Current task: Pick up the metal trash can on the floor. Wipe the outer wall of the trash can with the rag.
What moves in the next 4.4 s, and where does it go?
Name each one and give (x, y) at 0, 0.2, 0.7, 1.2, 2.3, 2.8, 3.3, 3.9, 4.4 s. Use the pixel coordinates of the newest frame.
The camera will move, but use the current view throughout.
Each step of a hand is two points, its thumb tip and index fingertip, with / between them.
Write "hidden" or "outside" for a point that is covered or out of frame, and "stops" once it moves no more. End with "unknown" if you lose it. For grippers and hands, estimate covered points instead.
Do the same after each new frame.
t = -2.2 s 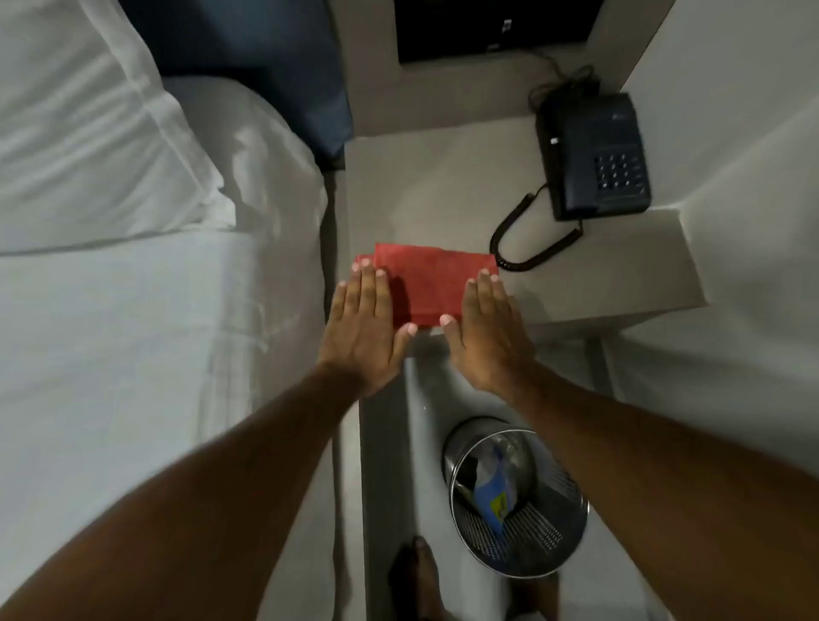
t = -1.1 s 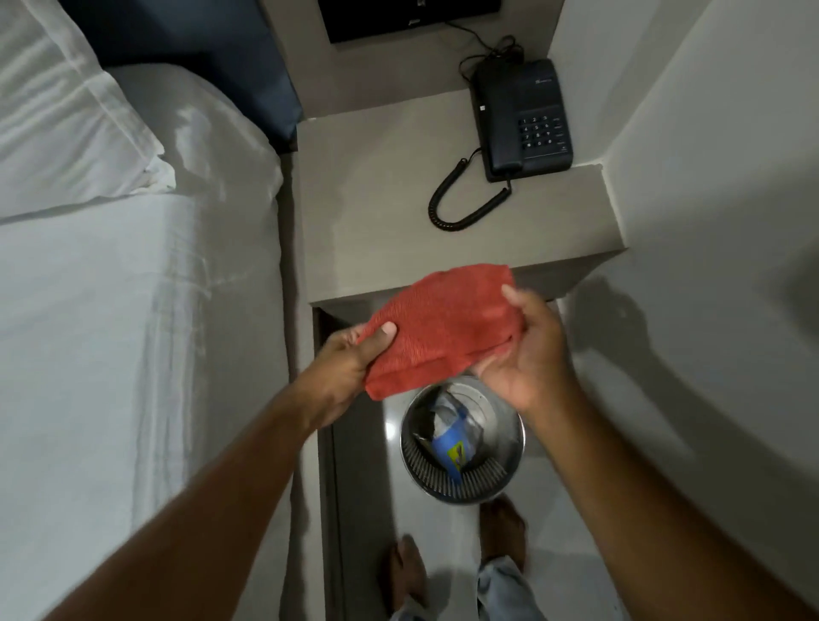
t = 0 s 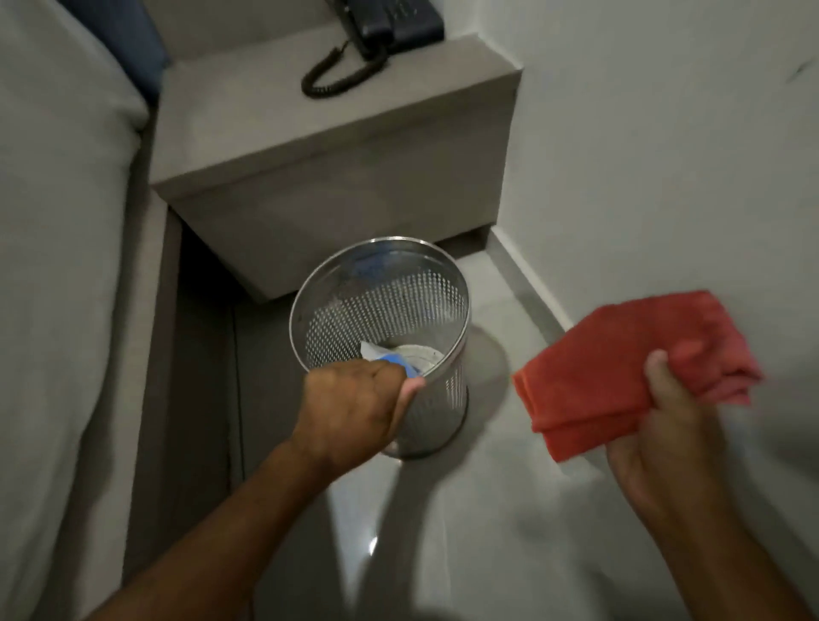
red rag: (633, 369) (575, 359) (435, 253) (422, 277) (443, 273) (437, 296) (475, 304) (489, 313) (495, 331)
perforated metal trash can: (390, 343) (388, 366) (411, 383) (393, 382) (410, 358) (418, 343) (413, 358) (427, 375) (413, 374)
left hand: (414, 370)/(385, 392) (371, 309)/(355, 338) (395, 245)/(361, 293) (358, 253)/(338, 296) (369, 233)/(374, 272) (359, 264)/(370, 304) (368, 270)/(376, 317) (394, 250)/(382, 285) (369, 252)/(356, 282)
right hand: (648, 350)/(640, 333) (582, 338)/(584, 323) (408, 236)/(414, 194) (378, 267)/(381, 229) (394, 248)/(390, 238) (373, 296)/(384, 243) (467, 296)/(465, 318) (472, 308)/(464, 325) (483, 321)/(477, 341)

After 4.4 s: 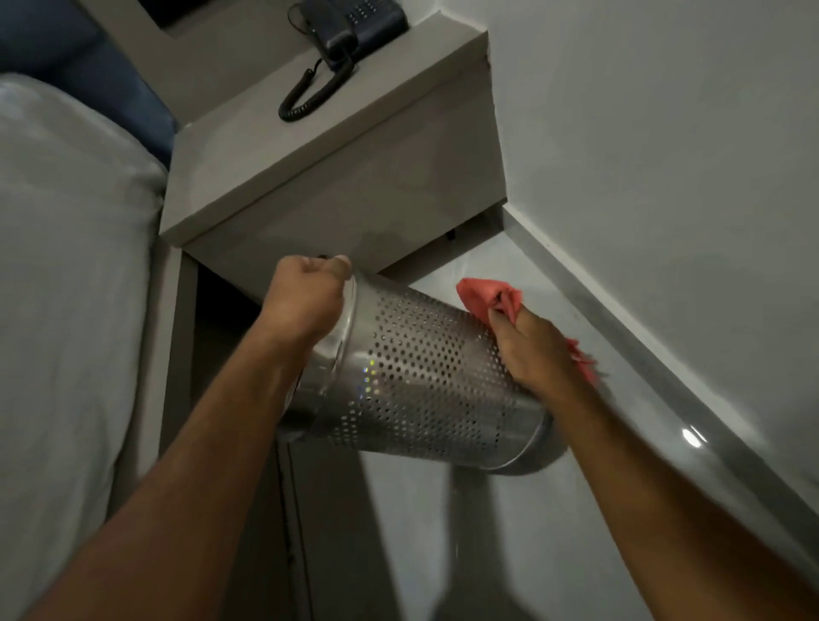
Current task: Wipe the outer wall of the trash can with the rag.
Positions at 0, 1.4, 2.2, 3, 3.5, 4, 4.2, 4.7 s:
red rag: (509, 312) (481, 341) (475, 300) (437, 302) (477, 326) (423, 327) (503, 324) (500, 311)
perforated metal trash can: (422, 371) (380, 377) (398, 372) (374, 349) (375, 384) (377, 382) (389, 364) (399, 348)
left hand: (346, 254)/(330, 286) (276, 309)/(302, 342) (294, 304)/(310, 347) (307, 321)/(314, 364) (262, 339)/(282, 361) (263, 325)/(280, 342) (293, 283)/(299, 309) (292, 276)/(321, 283)
right hand: (491, 304)/(494, 327) (422, 354)/(443, 306) (452, 293)/(466, 331) (377, 301)/(399, 277) (413, 341)/(432, 303) (373, 357)/(383, 304) (455, 320)/(476, 292) (467, 320)/(490, 280)

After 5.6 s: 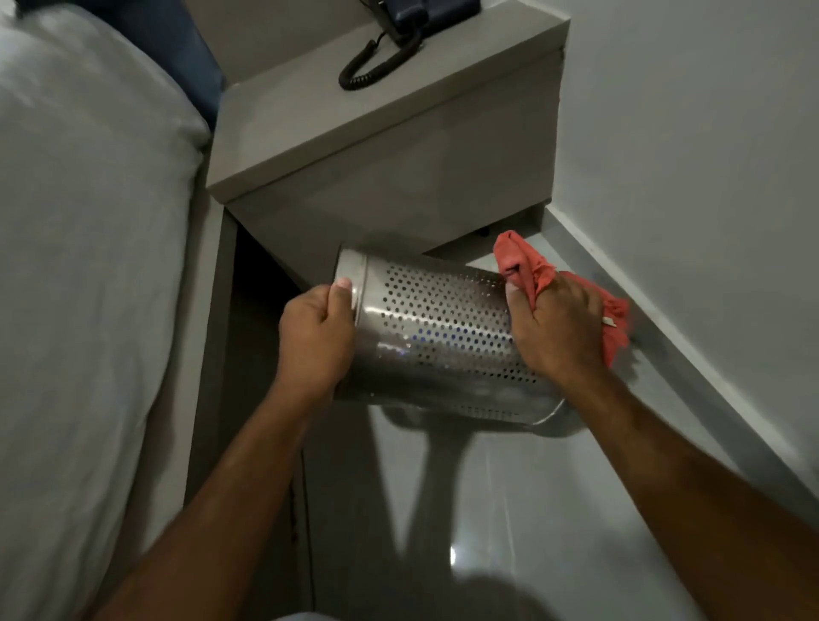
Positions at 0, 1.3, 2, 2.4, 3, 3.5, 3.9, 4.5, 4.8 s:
red rag: (553, 284) (556, 294) (531, 291) (563, 280) (573, 276) (527, 342) (442, 312) (484, 271) (490, 264)
perforated metal trash can: (448, 337) (455, 331) (452, 322) (451, 326) (445, 324) (443, 334) (469, 344) (470, 326) (467, 328)
left hand: (344, 275)/(342, 322) (347, 244)/(345, 287) (372, 263)/(380, 317) (351, 262)/(372, 311) (347, 257)/(367, 312) (335, 268)/(338, 287) (351, 273)/(377, 288) (367, 280)/(393, 286) (366, 292)/(377, 287)
right hand: (514, 278)/(528, 282) (524, 310)/(551, 280) (469, 282)/(496, 254) (546, 289)/(572, 277) (552, 280)/(563, 286) (501, 345)/(528, 304) (364, 341)/(374, 287) (389, 250)/(402, 272) (388, 240)/(404, 261)

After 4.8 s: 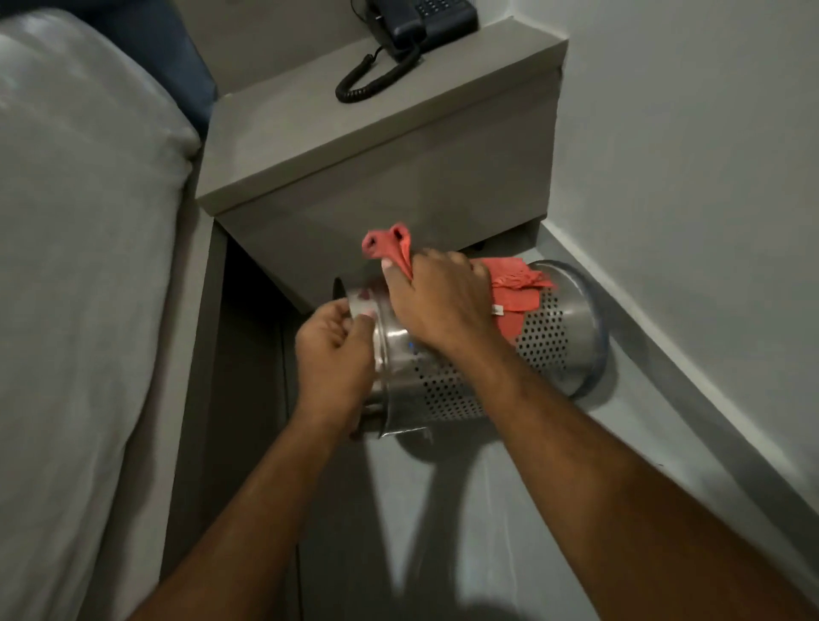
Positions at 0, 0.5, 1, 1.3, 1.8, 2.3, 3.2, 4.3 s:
red rag: (493, 282) (576, 326) (497, 274) (463, 331) (469, 280) (511, 321) (556, 290) (525, 317)
perforated metal trash can: (471, 348) (445, 362) (453, 359) (439, 365) (428, 354) (442, 369) (451, 335) (430, 374)
left hand: (365, 310)/(378, 305) (332, 294)/(345, 305) (343, 280)/(354, 290) (324, 307)/(331, 305) (337, 285)/(377, 326) (344, 282)/(361, 297) (377, 304)/(399, 370) (337, 289)/(371, 309)
right hand: (388, 256)/(404, 276) (511, 317)/(527, 309) (423, 264)/(442, 294) (403, 347)/(410, 307) (380, 252)/(392, 278) (435, 300)/(446, 272) (522, 276)/(522, 289) (465, 309)/(469, 287)

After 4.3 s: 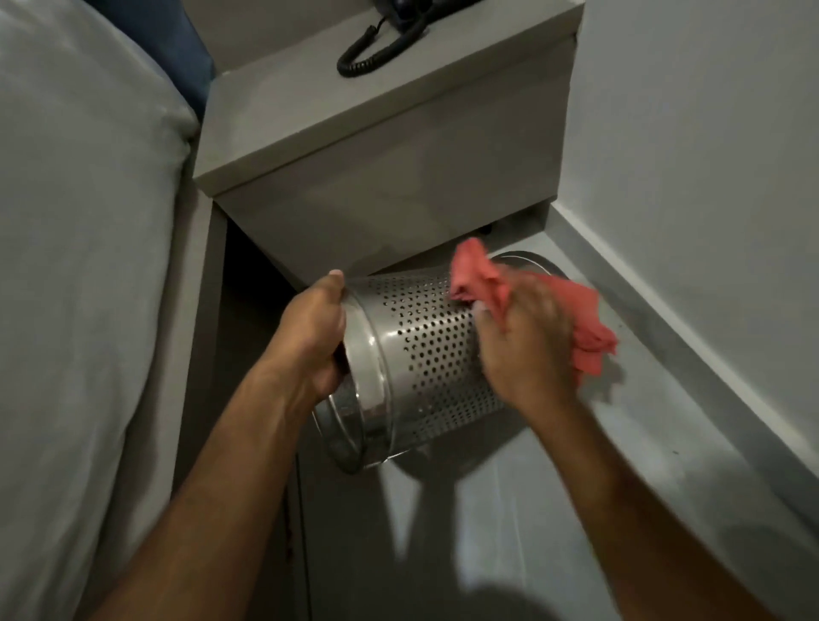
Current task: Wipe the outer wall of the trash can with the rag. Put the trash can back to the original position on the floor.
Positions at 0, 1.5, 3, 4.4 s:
red rag: (537, 300) (507, 234) (486, 269) outside
perforated metal trash can: (438, 359) (438, 291) (388, 289) (415, 274)
left hand: (341, 271)/(376, 292) (429, 307)/(398, 349) (429, 223)/(415, 277) outside
right hand: (475, 291)/(478, 268) (485, 229)/(487, 244) (487, 260)/(448, 256) outside

